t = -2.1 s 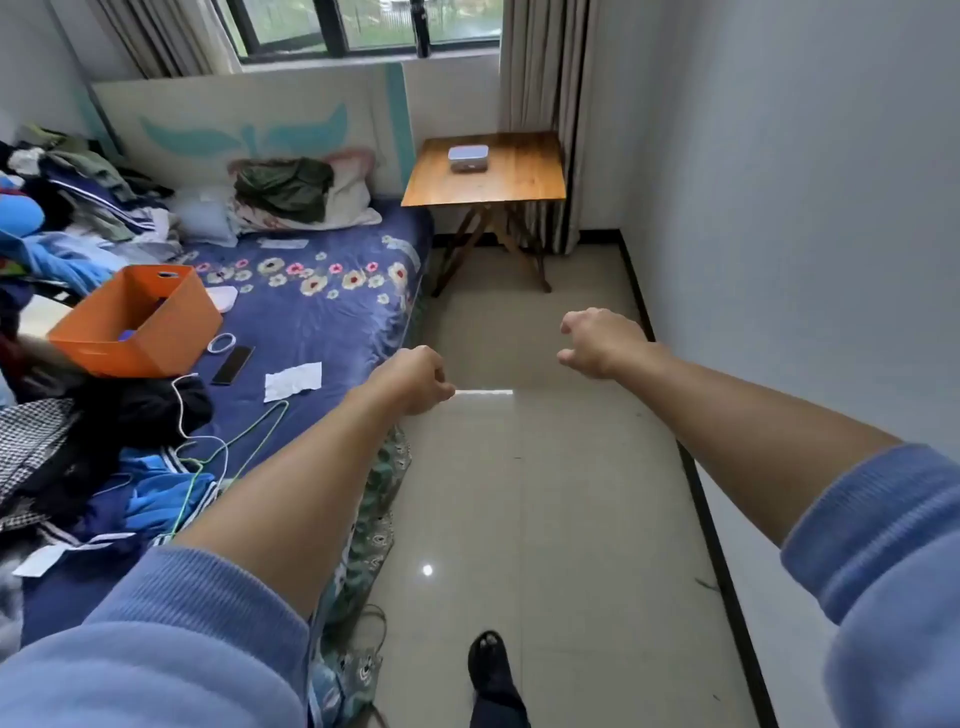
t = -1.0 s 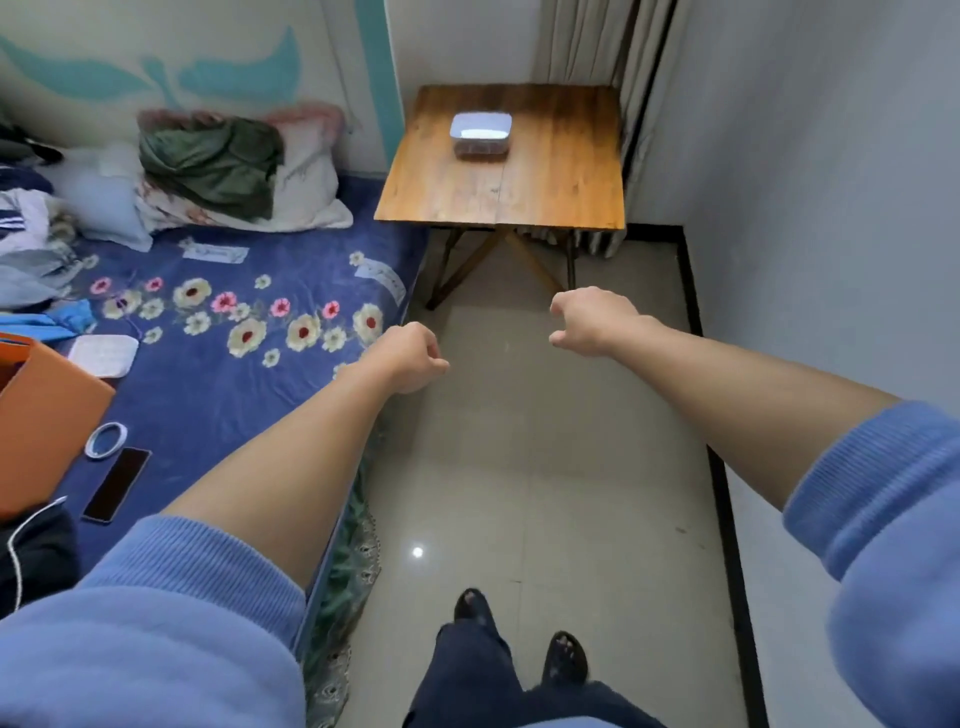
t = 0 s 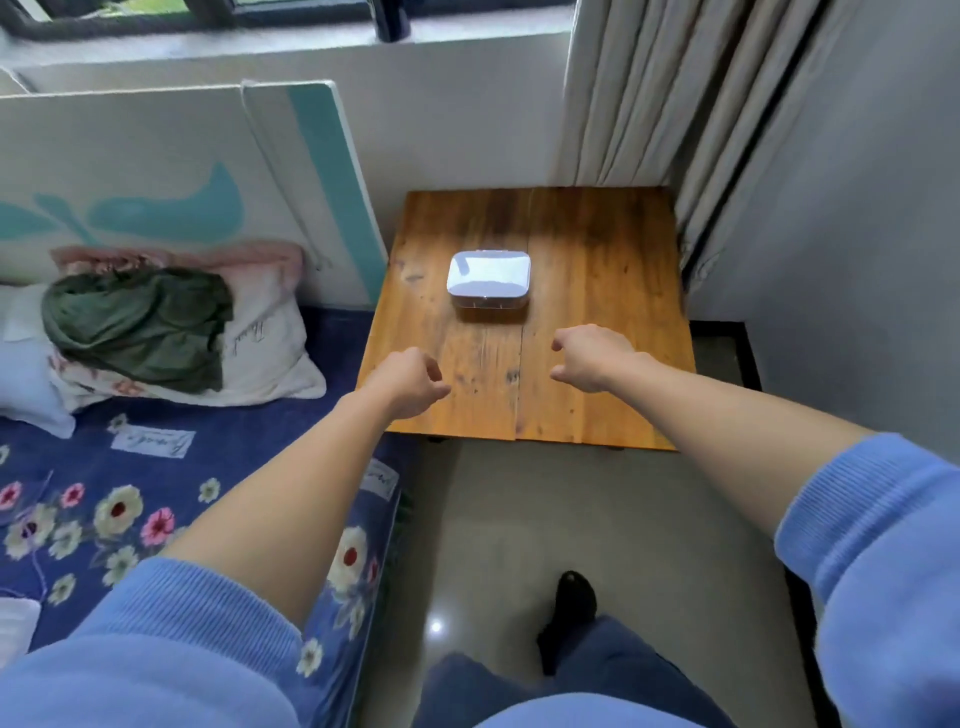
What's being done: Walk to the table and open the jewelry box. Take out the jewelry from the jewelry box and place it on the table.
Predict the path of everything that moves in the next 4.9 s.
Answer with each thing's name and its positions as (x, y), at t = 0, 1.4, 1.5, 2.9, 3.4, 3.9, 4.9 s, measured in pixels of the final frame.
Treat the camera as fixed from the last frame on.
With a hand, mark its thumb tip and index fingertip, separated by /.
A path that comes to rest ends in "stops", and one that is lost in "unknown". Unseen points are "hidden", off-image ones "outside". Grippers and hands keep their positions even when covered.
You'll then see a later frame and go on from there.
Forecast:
gold necklace with red pendant: hidden hidden hidden (514, 262) (511, 264) (507, 266) (545, 247)
left hand: (452, 381)/(440, 384) (458, 276)/(455, 278) (458, 274)/(456, 278) (447, 289)/(452, 300) (449, 291)/(451, 300) (445, 286)/(444, 297) (520, 245)/(514, 258)
right hand: (548, 369)/(556, 351) (512, 261)/(524, 264) (510, 261)/(522, 265) (530, 235)/(530, 233) (521, 273)/(521, 283) (522, 265)/(520, 266) (572, 265)/(568, 265)

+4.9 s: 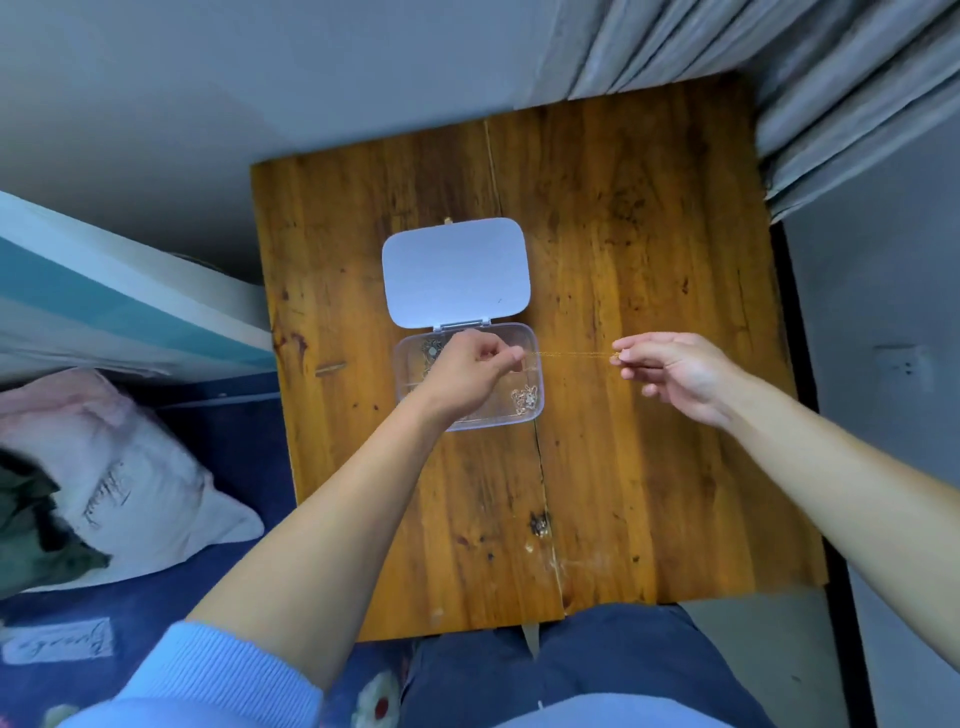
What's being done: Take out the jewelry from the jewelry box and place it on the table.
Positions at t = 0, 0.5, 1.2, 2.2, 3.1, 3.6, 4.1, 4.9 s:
gold necklace with red pendant: (576, 354) (414, 472) (346, 523) (354, 537) stops
silver necklace with small crystal pendant: (463, 404) (463, 404) (463, 404) (463, 404) (480, 405) (532, 428) (499, 456) (387, 520)
left hand: (521, 348)/(517, 377) (335, 428)/(342, 450) (343, 442)/(350, 446) (384, 372)/(375, 395) (405, 374)/(410, 375) (501, 415)/(510, 407) (467, 429)/(459, 437) (359, 452)/(357, 458)
right hand: (621, 357)/(612, 351) (493, 486)/(492, 478) (372, 577)/(379, 588) (461, 409)/(466, 408) (518, 421)/(514, 415) (565, 449)/(560, 432) (532, 484)/(539, 466) (445, 578)/(442, 572)

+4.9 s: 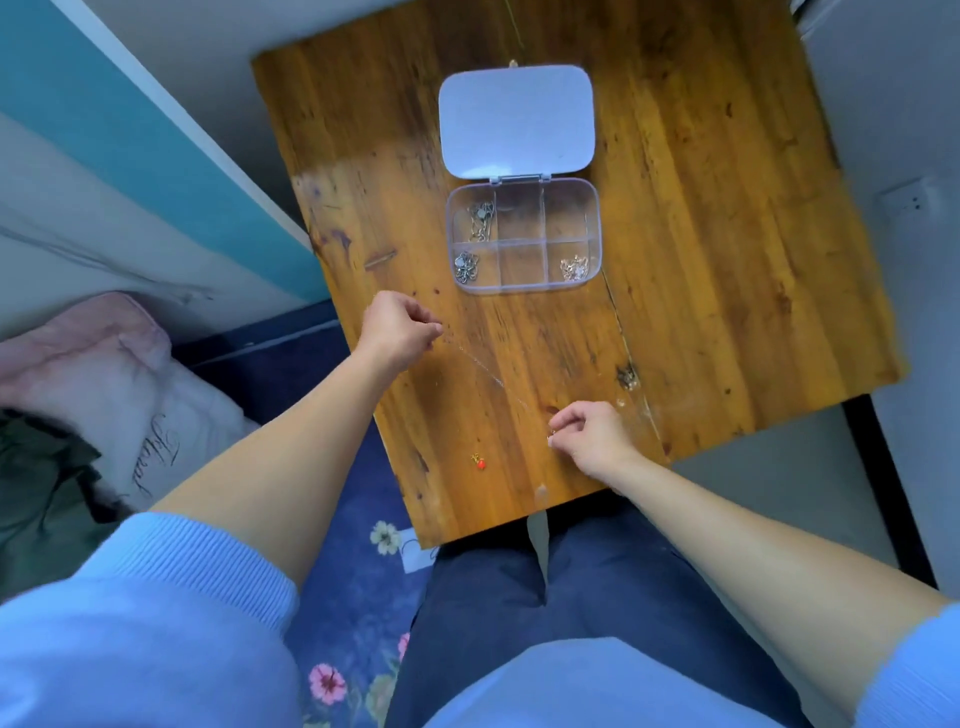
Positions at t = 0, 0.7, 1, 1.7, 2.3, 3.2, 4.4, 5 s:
silver necklace with small crystal pendant: (492, 375) (511, 379) stops
rose gold necklace with white flower pendant: (574, 267) (574, 267) (574, 267) (576, 253) (659, 256) (576, 314) (562, 364) (562, 364)
left hand: (440, 326)/(440, 331) (444, 262)/(445, 271) (460, 266)/(458, 281) (462, 270)/(462, 280) (620, 246)/(627, 226) (513, 271)/(516, 285) (449, 273)/(453, 279) (451, 276)/(454, 279)
right hand: (550, 442)/(549, 432) (574, 359)/(574, 359) (583, 247)/(580, 245) (585, 243)/(584, 244) (697, 250)/(681, 239) (633, 359)/(636, 362) (496, 252)/(487, 254) (465, 265)/(452, 260)

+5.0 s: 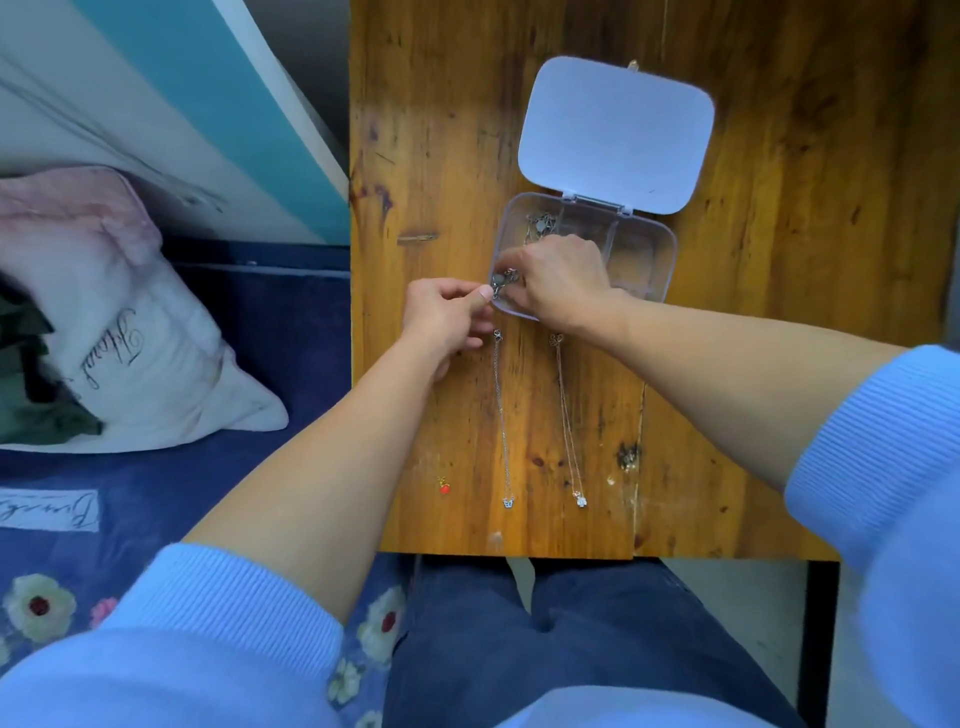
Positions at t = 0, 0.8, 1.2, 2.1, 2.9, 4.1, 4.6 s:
silver necklace with antler moonstone pendant: (502, 281) (564, 292) (630, 334) (690, 424) (664, 437) (613, 430) (619, 433)
left hand: (487, 287)/(488, 290) (478, 242)/(486, 245) (584, 323)/(591, 310) (655, 381)/(664, 381) (643, 382)/(644, 390) (603, 350)/(621, 346) (501, 265)/(494, 267)
right hand: (506, 278)/(494, 266) (596, 306)/(598, 299) (663, 353)/(649, 343) (731, 442)/(738, 431) (683, 477)/(694, 475) (643, 501)/(653, 504) (609, 271)/(603, 268)

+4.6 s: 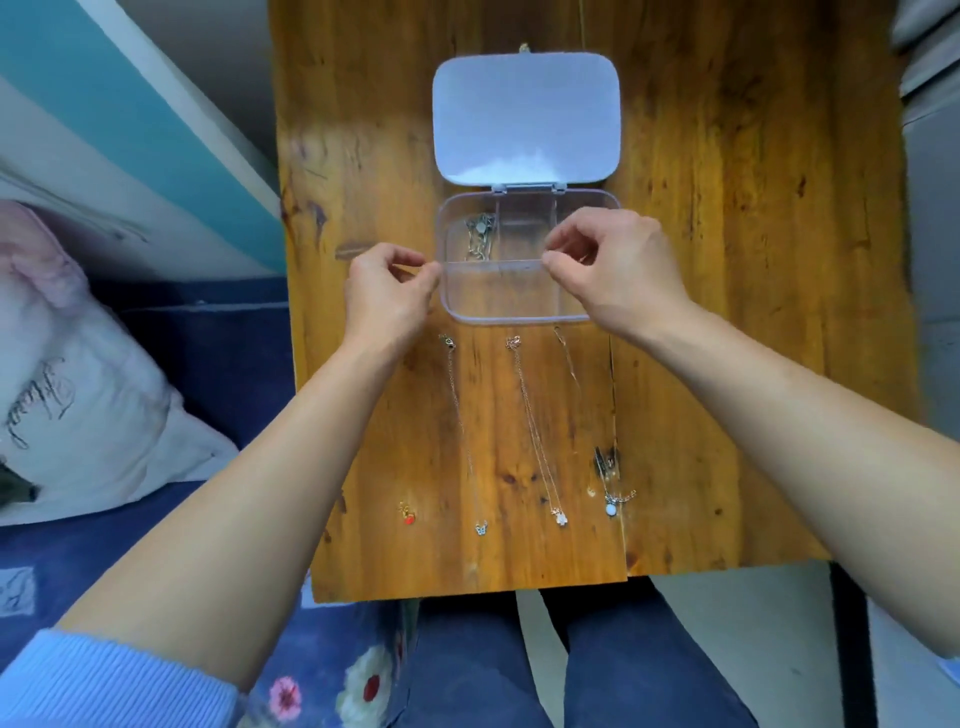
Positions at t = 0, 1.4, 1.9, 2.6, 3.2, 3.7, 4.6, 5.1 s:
silver necklace with round pale pendant: (480, 236) (524, 256) (663, 315) (778, 322) (750, 367) (727, 411) (659, 413) (659, 413)
left hand: (436, 263)/(429, 266) (433, 260)/(432, 253) (619, 305)/(630, 285) (674, 297)/(699, 307) (648, 302)/(653, 313) (678, 284)/(662, 282) (521, 238)/(505, 235) (458, 320)/(451, 328)
right hand: (547, 254)/(541, 252) (563, 267)/(557, 247) (697, 324)/(697, 315) (801, 344)/(804, 334) (779, 426)/(775, 421) (693, 495)/(700, 502) (668, 399)/(674, 402) (575, 397)/(580, 406)

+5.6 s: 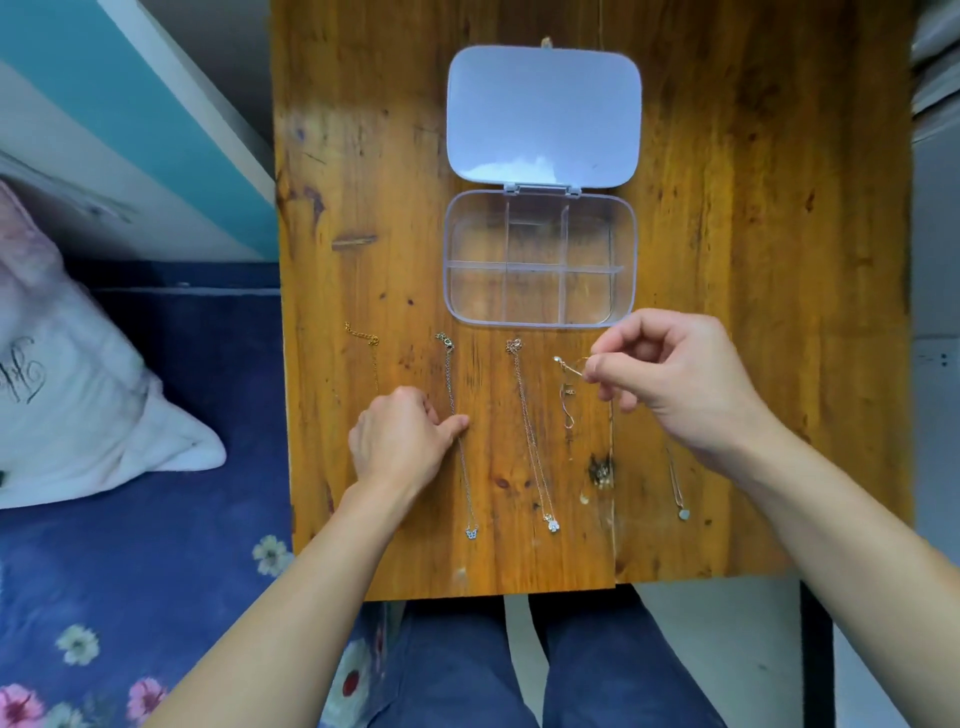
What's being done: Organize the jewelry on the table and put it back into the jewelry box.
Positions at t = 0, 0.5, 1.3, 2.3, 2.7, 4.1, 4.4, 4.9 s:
gold necklace with red pendant: (374, 369) (374, 369) (374, 369) (374, 369) (374, 369) (418, 410) (505, 268) (479, 298)
silver necklace with small crystal pendant: (459, 447) (457, 435) (458, 429) (487, 244) (497, 235) (480, 250) stops
silver necklace with antler moonstone pendant: (570, 381) (606, 243) (638, 164) (581, 248) stops
left hand: (469, 407)/(432, 428) (463, 417)/(452, 429) (462, 420)/(454, 428) (471, 154)/(470, 160) (497, 202)/(498, 209) (405, 345)/(407, 360) (464, 224)/(470, 229) (463, 284)/(455, 295)
right hand: (590, 372)/(596, 370) (664, 180)/(647, 173) (694, 112)/(678, 98) (623, 278)/(623, 260) (626, 277)/(627, 251) (587, 285)/(601, 227) (585, 294)/(592, 238) (589, 300)/(588, 249)

